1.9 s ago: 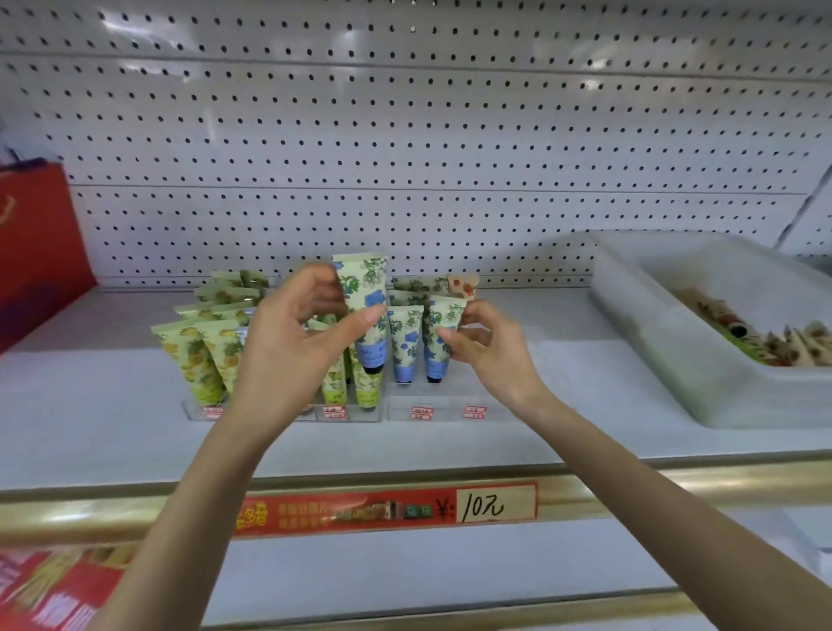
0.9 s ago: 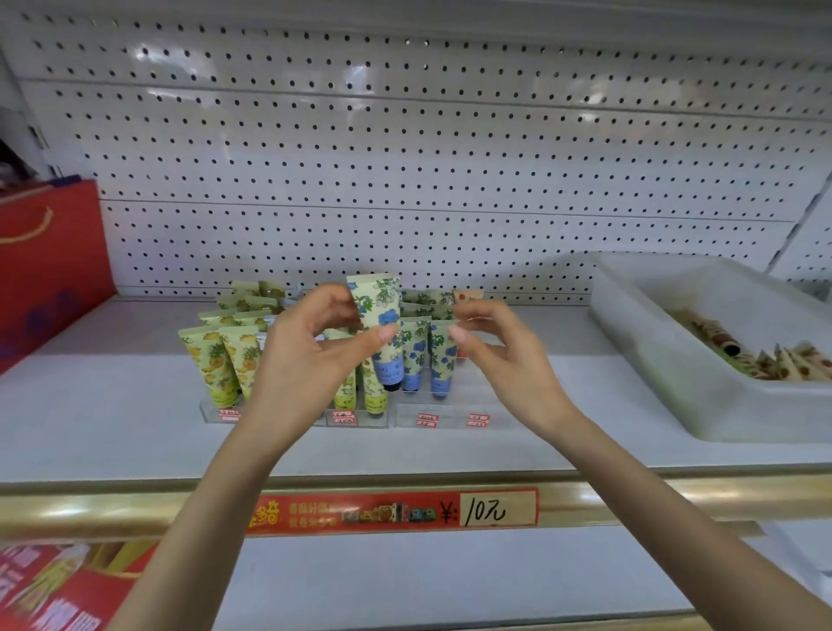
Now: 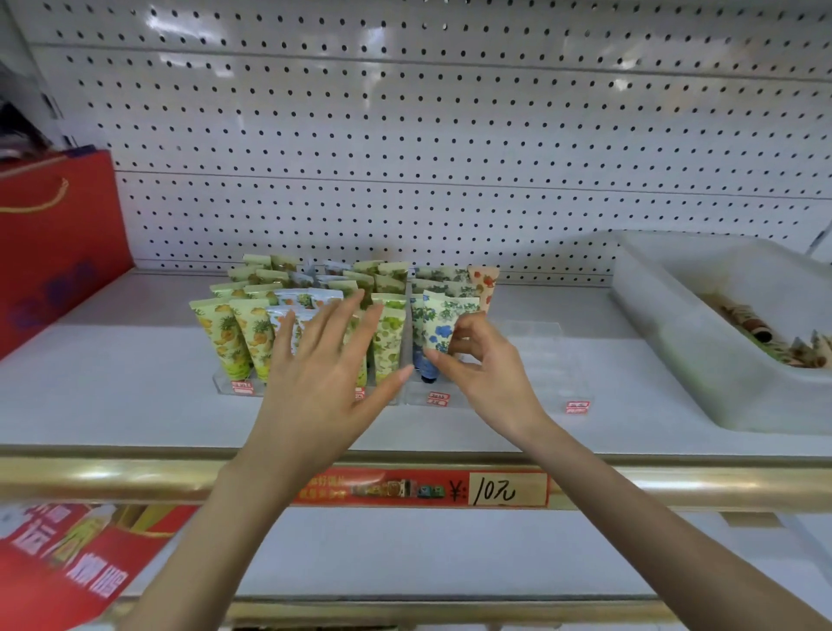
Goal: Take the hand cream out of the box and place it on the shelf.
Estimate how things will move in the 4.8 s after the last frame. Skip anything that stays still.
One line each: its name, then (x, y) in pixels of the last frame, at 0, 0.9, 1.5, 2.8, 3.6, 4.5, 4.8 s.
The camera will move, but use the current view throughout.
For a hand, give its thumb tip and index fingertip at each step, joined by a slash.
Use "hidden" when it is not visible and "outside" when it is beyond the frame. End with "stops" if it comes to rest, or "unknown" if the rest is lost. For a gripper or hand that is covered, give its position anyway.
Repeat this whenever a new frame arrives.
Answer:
blueberry hand cream tube: (437, 338) (426, 353) stops
blueberry hand cream tube: hidden hidden hidden (764, 298) (686, 293) outside outside
left hand: (404, 361)/(374, 310) (387, 379)/(356, 322) (446, 324)/(406, 254) (801, 295)/(703, 251) (714, 270)/(681, 242) (787, 203)/(804, 196) (830, 199)/outside
right hand: (427, 346)/(445, 334) (419, 364)/(427, 344) (513, 337)/(522, 285) (747, 287)/(725, 266) (649, 304)/(648, 307) (785, 243)/(789, 227) (825, 239)/(808, 222)

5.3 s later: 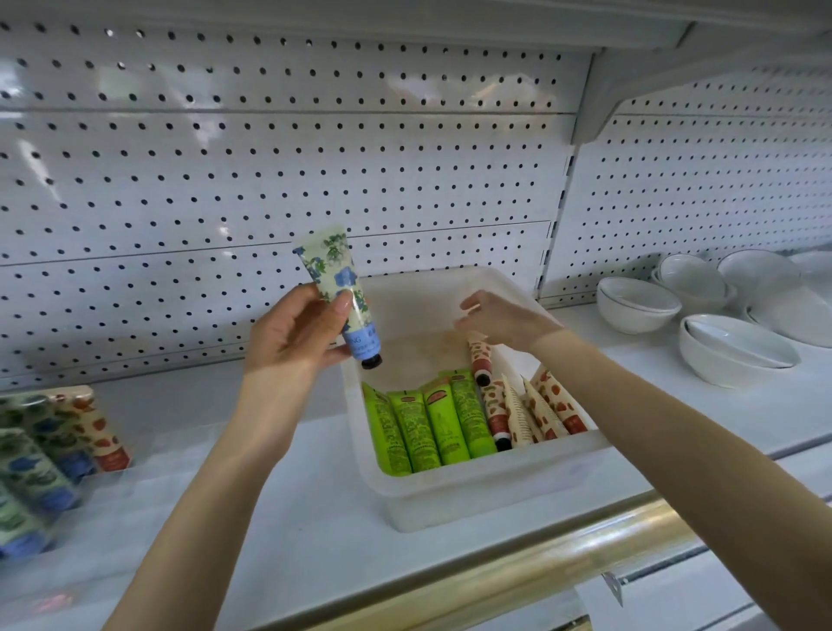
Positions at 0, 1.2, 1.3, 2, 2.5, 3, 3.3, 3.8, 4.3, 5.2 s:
blueberry hand cream tube: (342, 297) (125, 471) (15, 499) outside outside outside outside outside outside outside
strawberry hand cream tube: (480, 356) (374, 285) (330, 306) outside (45, 430) (57, 458) (63, 458) stops
left hand: (346, 299)/(355, 294) (127, 455)/(142, 422) (26, 459)/(38, 457) outside outside outside outside outside outside outside
right hand: (455, 323)/(461, 307) (361, 308)/(359, 277) (318, 312)/(317, 289) outside (37, 447)/(71, 413) (51, 473)/(74, 444) (55, 475)/(76, 444) (63, 439)/(88, 405) outside outside

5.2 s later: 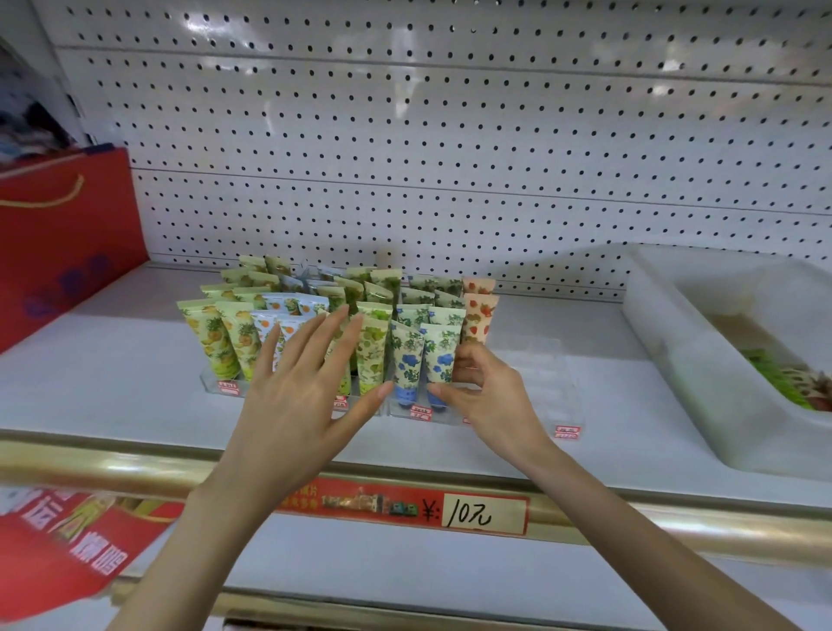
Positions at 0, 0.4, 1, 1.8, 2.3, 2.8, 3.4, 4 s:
strawberry hand cream tube: outside outside outside outside outside (825, 377) outside outside
left hand: (386, 382)/(357, 324) (381, 381)/(351, 319) (417, 350)/(386, 256) (772, 391)/(660, 284) outside/(763, 288) outside/(774, 278) outside outside/(828, 299)
right hand: (429, 383)/(441, 359) (431, 387)/(445, 363) (506, 353)/(529, 296) outside outside (813, 386)/(795, 360) outside (812, 300)/(791, 301)

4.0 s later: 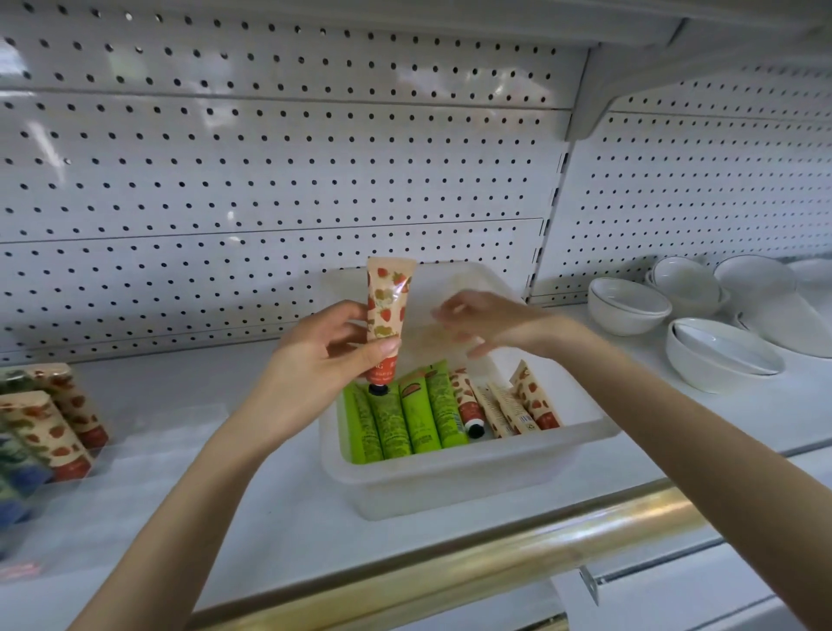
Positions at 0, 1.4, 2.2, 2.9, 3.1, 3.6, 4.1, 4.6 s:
strawberry hand cream tube: (385, 324) (331, 329) (18, 438) outside outside outside outside outside
strawberry hand cream tube: (467, 402) (427, 335) (188, 386) (25, 401) (55, 392) (69, 403) (74, 406) outside
left hand: (399, 346)/(393, 328) (339, 337)/(333, 305) (71, 437)/(62, 403) outside outside outside outside outside
right hand: (433, 317)/(438, 315) (407, 318)/(401, 304) (190, 357)/(197, 337) (73, 379)/(81, 368) (88, 373)/(107, 362) (89, 394)/(102, 377) (90, 396)/(114, 374) outside

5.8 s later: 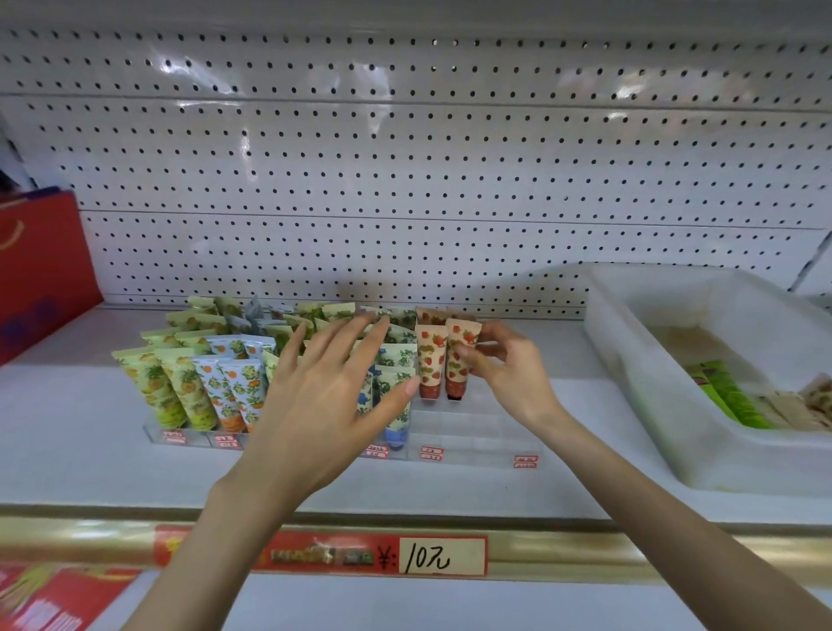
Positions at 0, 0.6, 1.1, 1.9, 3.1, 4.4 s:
strawberry hand cream tube: (820, 394) (820, 394) (820, 394) (820, 394) outside (830, 332)
left hand: (411, 376)/(382, 326) (412, 380)/(383, 330) (407, 380)/(381, 325) (496, 381)/(455, 293) outside/(751, 295) outside
right hand: (456, 346)/(461, 337) (458, 349)/(464, 341) (463, 344)/(468, 333) (641, 377)/(674, 303) (819, 384)/(800, 353) outside

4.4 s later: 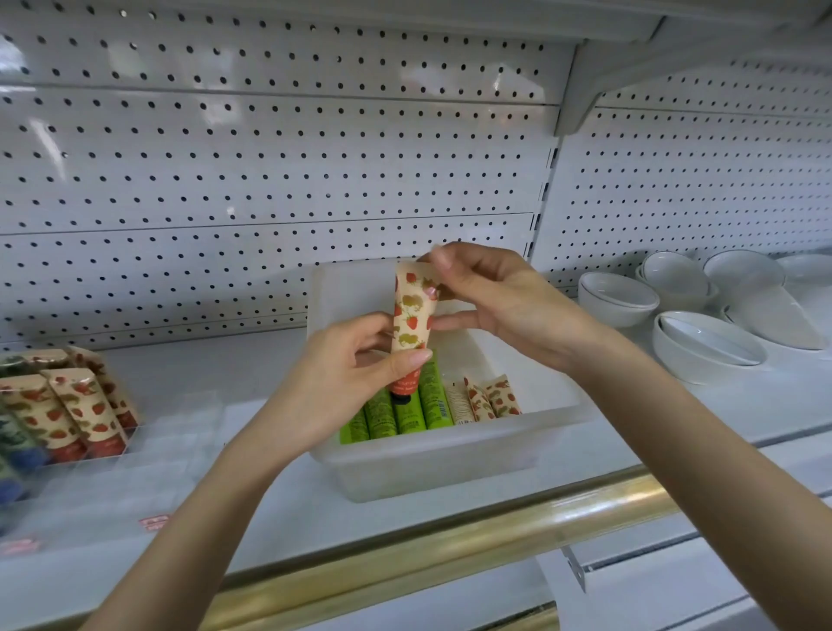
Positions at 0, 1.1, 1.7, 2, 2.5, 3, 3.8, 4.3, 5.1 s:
strawberry hand cream tube: (411, 329) (383, 329) (326, 360) (222, 407) outside outside outside outside outside
strawberry hand cream tube: (502, 398) (454, 404) (448, 342) (368, 368) (158, 418) (6, 435) (11, 449) (9, 452) outside
left hand: (431, 355)/(426, 343) (405, 351)/(404, 330) (344, 371)/(337, 337) (247, 416)/(240, 389) outside outside outside outside outside
right hand: (427, 262)/(408, 279) (465, 420)/(466, 408) (442, 345)/(424, 325) (367, 374)/(346, 351) (148, 423)/(151, 397) outside/(15, 413) outside/(14, 434) outside/(30, 422) outside

